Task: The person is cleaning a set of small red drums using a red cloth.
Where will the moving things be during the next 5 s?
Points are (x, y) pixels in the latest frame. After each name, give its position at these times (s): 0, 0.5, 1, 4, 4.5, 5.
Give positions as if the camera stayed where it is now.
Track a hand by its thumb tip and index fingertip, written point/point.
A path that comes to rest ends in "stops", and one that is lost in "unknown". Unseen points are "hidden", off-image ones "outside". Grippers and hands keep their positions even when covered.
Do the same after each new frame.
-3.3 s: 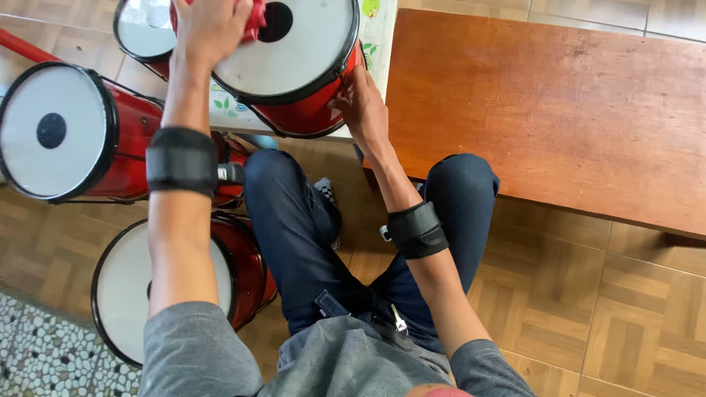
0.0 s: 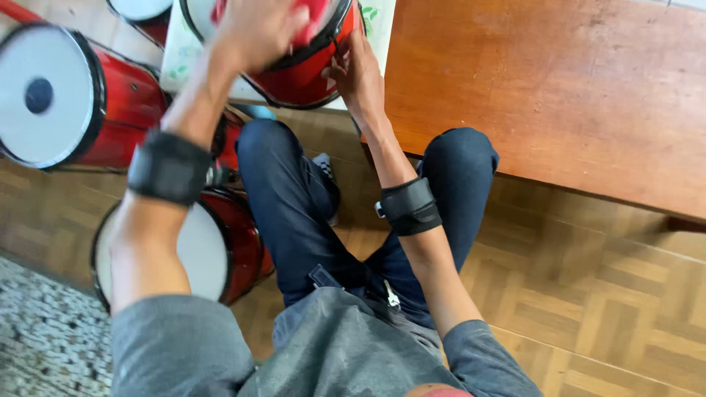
red checked cloth: (296, 18) outside outside hidden hidden outside
small red drum with white head: (282, 40) (279, 22) (277, 2) (268, 36) (284, 39) (278, 24)
right hand: (331, 55)/(338, 48) (330, 63)/(346, 44) (321, 60)/(337, 39) (314, 79)/(328, 61) (328, 87)/(346, 71) (318, 76)/(338, 55)

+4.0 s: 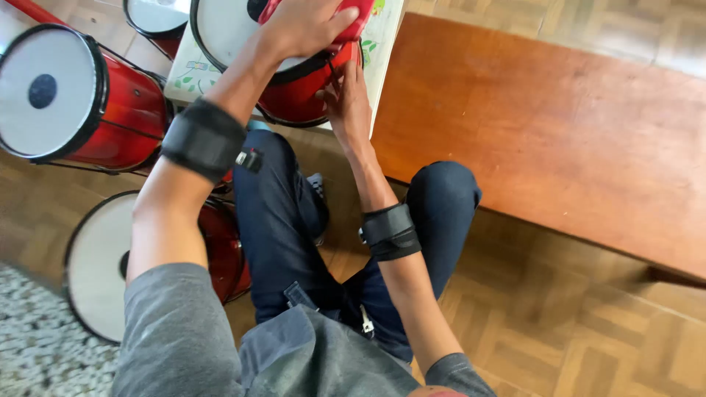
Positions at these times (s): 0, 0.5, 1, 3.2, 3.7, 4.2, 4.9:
red checked cloth: hidden hidden (235, 12) outside hidden hidden outside
small red drum with white head: (282, 49) (297, 52) (293, 39) (303, 36) (296, 46) (286, 30) (288, 16)
right hand: (323, 92)/(337, 76) (336, 100)/(353, 87) (327, 89)/(347, 71) (336, 77)/(357, 62) (329, 78)/(350, 63) (323, 78)/(344, 63) (336, 82)/(342, 57)

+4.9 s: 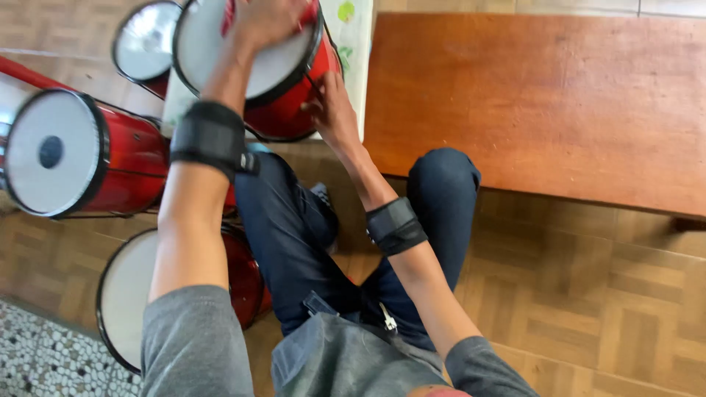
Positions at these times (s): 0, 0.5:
red checked cloth: (278, 13) outside
left hand: (305, 19)/outside outside
right hand: (317, 111)/(318, 88) (301, 98)/(316, 78)

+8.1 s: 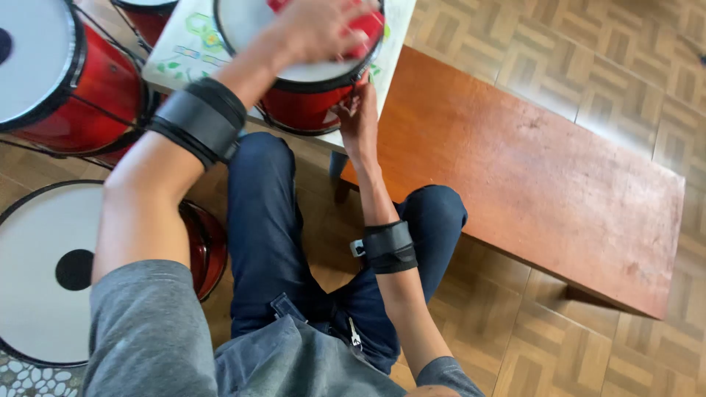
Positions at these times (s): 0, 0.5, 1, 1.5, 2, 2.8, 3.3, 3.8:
red checked cloth: (344, 26) outside (282, 17) outside outside (259, 32) (207, 13) (212, 31)
small red drum with white head: (304, 55) (310, 44) (282, 31) (285, 37) (300, 28) (281, 23) (307, 15) (307, 16)
left hand: (362, 34)/(369, 4) (344, 19)/outside (313, 40)/(319, 0) (307, 3)/outside (277, 13)/outside (286, 57)/(284, 25) (203, 22)/outside (199, 24)/outside
right hand: (362, 85)/(358, 90) (337, 106)/(353, 97) (335, 83)/(336, 83) (312, 109)/(330, 92) (320, 102)/(334, 85) (335, 102)/(327, 100) (351, 47)/(372, 37) (344, 64)/(373, 39)

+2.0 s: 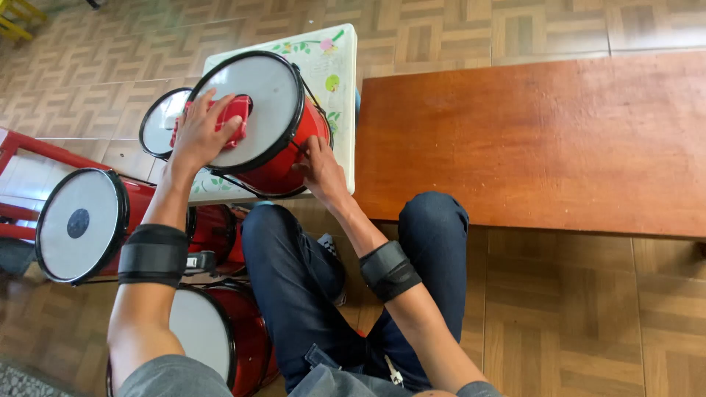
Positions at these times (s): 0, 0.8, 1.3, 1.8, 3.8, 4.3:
red checked cloth: (218, 119) (224, 144) (202, 142) (183, 164) (264, 92) (280, 88)
small red drum with white head: (258, 124) (253, 123) (256, 113) (255, 114) (276, 109) (269, 103)
left hand: (239, 121)/(231, 96) (246, 153)/(243, 128) (200, 150)/(192, 136) (168, 165)/(172, 145) (219, 95)/(220, 104) (258, 101)/(235, 82)
right hand: (300, 170)/(304, 151) (319, 161)/(313, 162) (287, 123)/(297, 109) (297, 134)/(312, 105) (338, 124)/(338, 98) (303, 121)/(303, 83)

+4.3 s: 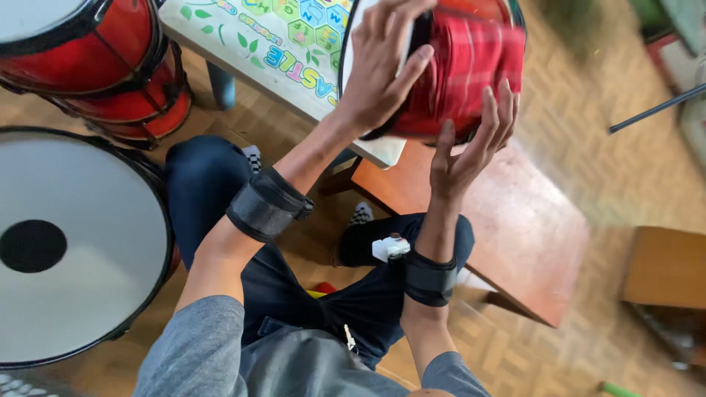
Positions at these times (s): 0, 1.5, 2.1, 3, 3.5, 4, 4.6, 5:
red checked cloth: (469, 68) (426, 98) (416, 105) (451, 103) (427, 138) (441, 123) (475, 107) (457, 115)
small red drum with white head: (436, 64) (436, 63) (427, 68) (416, 83) (413, 84) (412, 83) (451, 111) (439, 100)
left hand: (428, 50)/(427, 3) (389, 37)/(383, 12) (378, 32)/(377, 9) (367, 20)/outside (366, 27)/outside (363, 29)/outside (413, 109)/(421, 65) (368, 33)/outside
right hand: (453, 115)/(491, 87) (396, 124)/(432, 82) (399, 132)/(424, 87) (424, 140)/(435, 105) (421, 162)/(424, 135) (425, 154)/(435, 124) (448, 126)/(476, 93) (419, 140)/(448, 111)

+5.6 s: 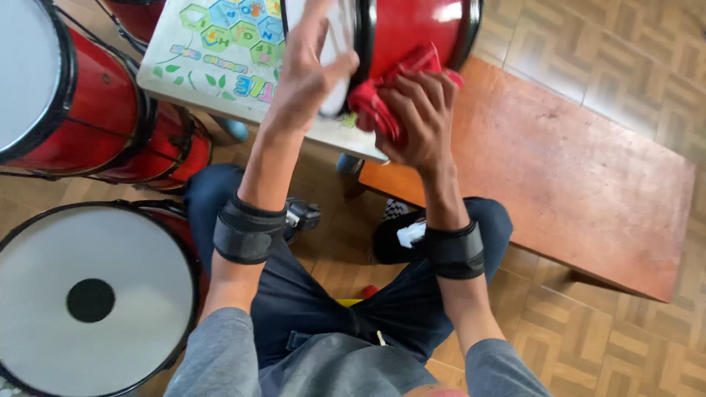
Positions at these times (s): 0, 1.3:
red checked cloth: (397, 93) (452, 64)
small red drum with white head: (386, 40) (354, 21)
left hand: (354, 60)/outside (370, 20)/outside
right hand: (374, 124)/(386, 90) (444, 77)/(467, 48)

